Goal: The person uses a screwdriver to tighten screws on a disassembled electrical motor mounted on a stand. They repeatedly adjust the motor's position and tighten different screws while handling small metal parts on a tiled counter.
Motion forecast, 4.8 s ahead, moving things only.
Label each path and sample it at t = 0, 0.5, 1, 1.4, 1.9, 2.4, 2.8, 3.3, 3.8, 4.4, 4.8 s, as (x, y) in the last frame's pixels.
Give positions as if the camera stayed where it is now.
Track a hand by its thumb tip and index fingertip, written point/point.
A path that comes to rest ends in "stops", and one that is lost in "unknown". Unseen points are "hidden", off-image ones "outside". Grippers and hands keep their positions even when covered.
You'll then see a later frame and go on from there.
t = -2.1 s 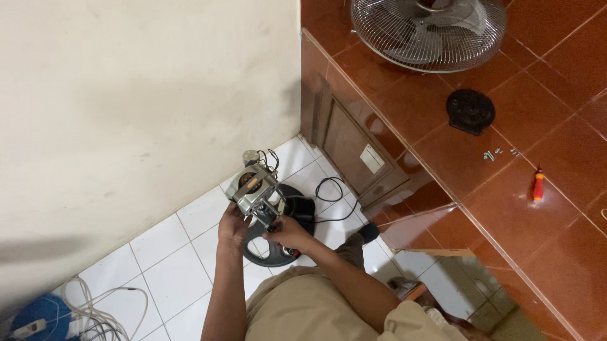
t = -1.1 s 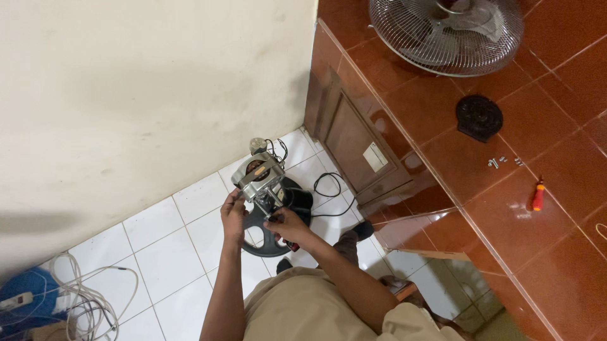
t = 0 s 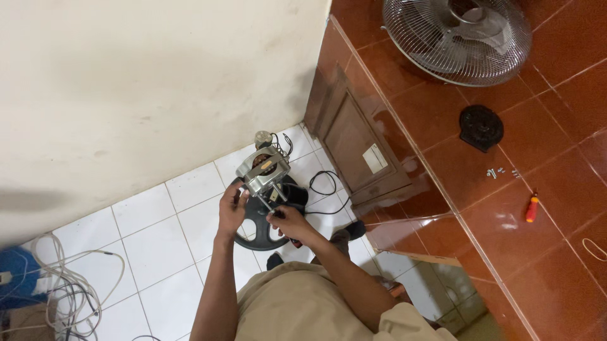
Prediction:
red and black screwdriver: (281, 217) (282, 217) (281, 214) (281, 215) (282, 218) (283, 219) (284, 220) (304, 231) (341, 206) (408, 197) (448, 198)
long silver bolt: hidden hidden hidden hidden hidden hidden hidden (271, 208) (324, 195) (391, 185) (438, 185)
left hand: (248, 191)/(245, 185) (249, 190)/(245, 183) (246, 191)/(246, 189) (246, 195)/(247, 199) (250, 194)/(249, 199) (251, 195)/(249, 200) (252, 197)/(253, 198) (270, 213)/(272, 213) (320, 201)/(327, 202) (387, 191)/(394, 190) (439, 189)/(442, 190)
right hand: (268, 217)/(271, 219) (270, 218)/(272, 219) (268, 216)/(271, 217) (269, 217)/(272, 217) (271, 219)/(272, 219) (270, 220)/(272, 220) (272, 222)/(274, 223) (292, 234)/(295, 233) (327, 199)/(327, 198) (399, 191)/(398, 191) (441, 191)/(438, 192)

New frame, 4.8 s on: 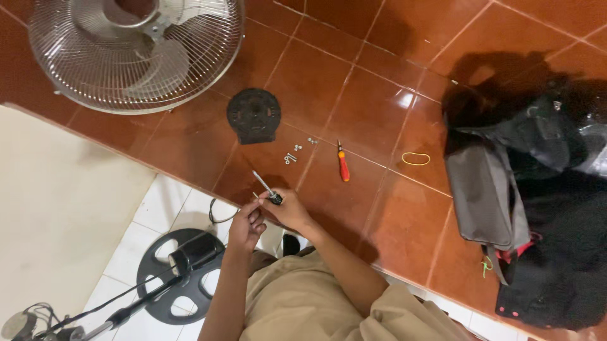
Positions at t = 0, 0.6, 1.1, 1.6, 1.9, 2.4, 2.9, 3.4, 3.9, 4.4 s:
red and black screwdriver: (275, 199) (310, 167) (308, 144) (304, 143) (306, 142) (306, 142) (306, 141) (307, 141) stops
long silver bolt: (256, 196) (296, 163) hidden hidden hidden hidden hidden hidden hidden hidden
left hand: (258, 202)/(265, 195) (292, 168)/(299, 171) (282, 163)/(279, 148) (284, 157)/(277, 143) (287, 151)/(282, 134) (294, 158)/(287, 151) (297, 155)/(288, 150) (289, 151)/(288, 150) (287, 147)/(287, 143) (275, 150)/(276, 147)
right hand: (262, 202)/(263, 201) (301, 169)/(301, 167) (304, 147)/(306, 145) (301, 145)/(303, 145) (301, 144)/(302, 141) (301, 144)/(302, 140) (301, 143)/(303, 139) (301, 143)/(305, 139) (303, 143)/(307, 140) (304, 147)/(308, 141)

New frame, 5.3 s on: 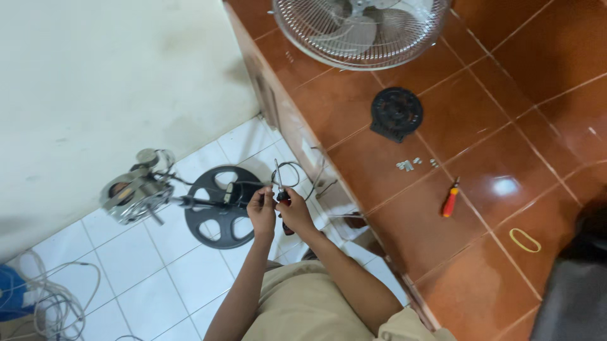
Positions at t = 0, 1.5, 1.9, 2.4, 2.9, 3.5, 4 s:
red and black screwdriver: (283, 198) (215, 212) (225, 198) (223, 200) (216, 203) (202, 217) (205, 220)
fan motor on a stand: (136, 194) (136, 194) (136, 194) (136, 194) (136, 194) (136, 194) (149, 184)
left hand: (269, 190)/(272, 189) (199, 208)/(200, 204) (202, 191)/(207, 189) (202, 189)/(207, 187) (206, 193)/(210, 192) (203, 206)/(209, 209) (201, 210)/(210, 213)
right hand: (278, 204)/(278, 193) (210, 216)/(211, 212) (225, 205)/(226, 204) (223, 206)/(221, 202) (214, 205)/(211, 198) (206, 190)/(208, 189) (200, 174)/(197, 176)

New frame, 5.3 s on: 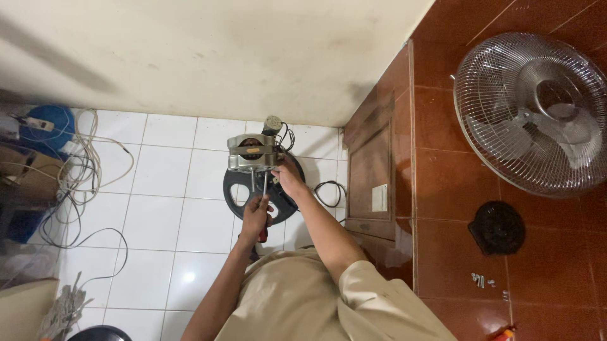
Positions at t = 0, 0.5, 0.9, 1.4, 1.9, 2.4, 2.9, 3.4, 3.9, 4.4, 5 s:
red and black screwdriver: (264, 208) (263, 206) (262, 202) (245, 197) (229, 194) (231, 195) (231, 203) (234, 199) (240, 198) (246, 201) (256, 203)
fan motor on a stand: (252, 152) (253, 154) (252, 151) (250, 151) (246, 149) (246, 148) (244, 153) (240, 148) (243, 145) (246, 149) (247, 152)
left hand: (266, 196)/(270, 202) (267, 194)/(269, 195) (266, 190)/(270, 190) (253, 190)/(249, 187) (241, 188)/(235, 185) (239, 192)/(237, 185) (240, 198)/(238, 193) (243, 191)/(241, 188) (245, 188)/(251, 195) (251, 191)/(252, 193) (263, 199)/(257, 191)
right hand: (275, 158)/(271, 154) (274, 160)/(272, 162) (273, 161)/(270, 160) (269, 171)/(267, 167) (261, 179)/(256, 174) (262, 176)/(255, 178) (261, 175)/(254, 177) (258, 167)/(251, 169) (258, 165)/(253, 166) (259, 166)/(254, 166) (260, 168)/(260, 168)

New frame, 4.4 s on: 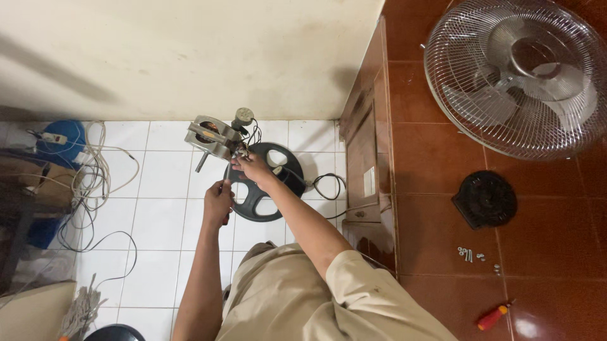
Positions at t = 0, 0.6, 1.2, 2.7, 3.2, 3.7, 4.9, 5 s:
red and black screwdriver: (225, 191) (237, 194) (236, 193) (225, 194) stops
fan motor on a stand: (213, 137) (221, 140) (222, 140) (223, 144) (225, 144) (228, 143) (219, 146) (219, 147)
left hand: (228, 181)/(231, 183) (242, 189)/(238, 182) (240, 187)/(238, 182) (222, 187)/(233, 182) (219, 185)/(232, 185) (218, 185)/(233, 180) (231, 189)/(229, 184) (230, 189)/(227, 184)
right hand: (238, 158)/(234, 159) (240, 159)/(241, 160) (241, 158)/(244, 157) (245, 159)/(246, 161) (243, 158)/(245, 164) (247, 158)/(246, 160) (245, 161)/(243, 168) (245, 161)/(243, 168)

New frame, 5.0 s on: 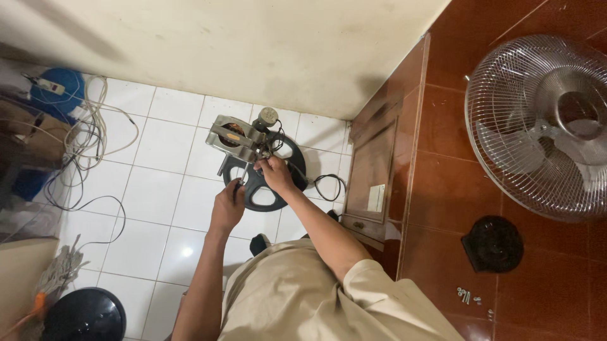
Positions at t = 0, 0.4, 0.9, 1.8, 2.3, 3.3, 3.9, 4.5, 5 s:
red and black screwdriver: (236, 191) (238, 192) (237, 188) (243, 198) (242, 191) (249, 193) stops
left hand: (242, 187)/(240, 180) (246, 189)/(238, 179) (249, 183)/(238, 190) (257, 191)/(248, 190) (251, 185)/(246, 186) (253, 179)/(254, 183) (251, 182)/(251, 181) (260, 187)/(248, 184) (249, 180)/(256, 187)
right hand: (260, 158)/(257, 164) (257, 158)/(256, 165) (256, 158)/(257, 169) (257, 158)/(259, 168) (259, 152)/(254, 155) (265, 144)/(260, 143) stops

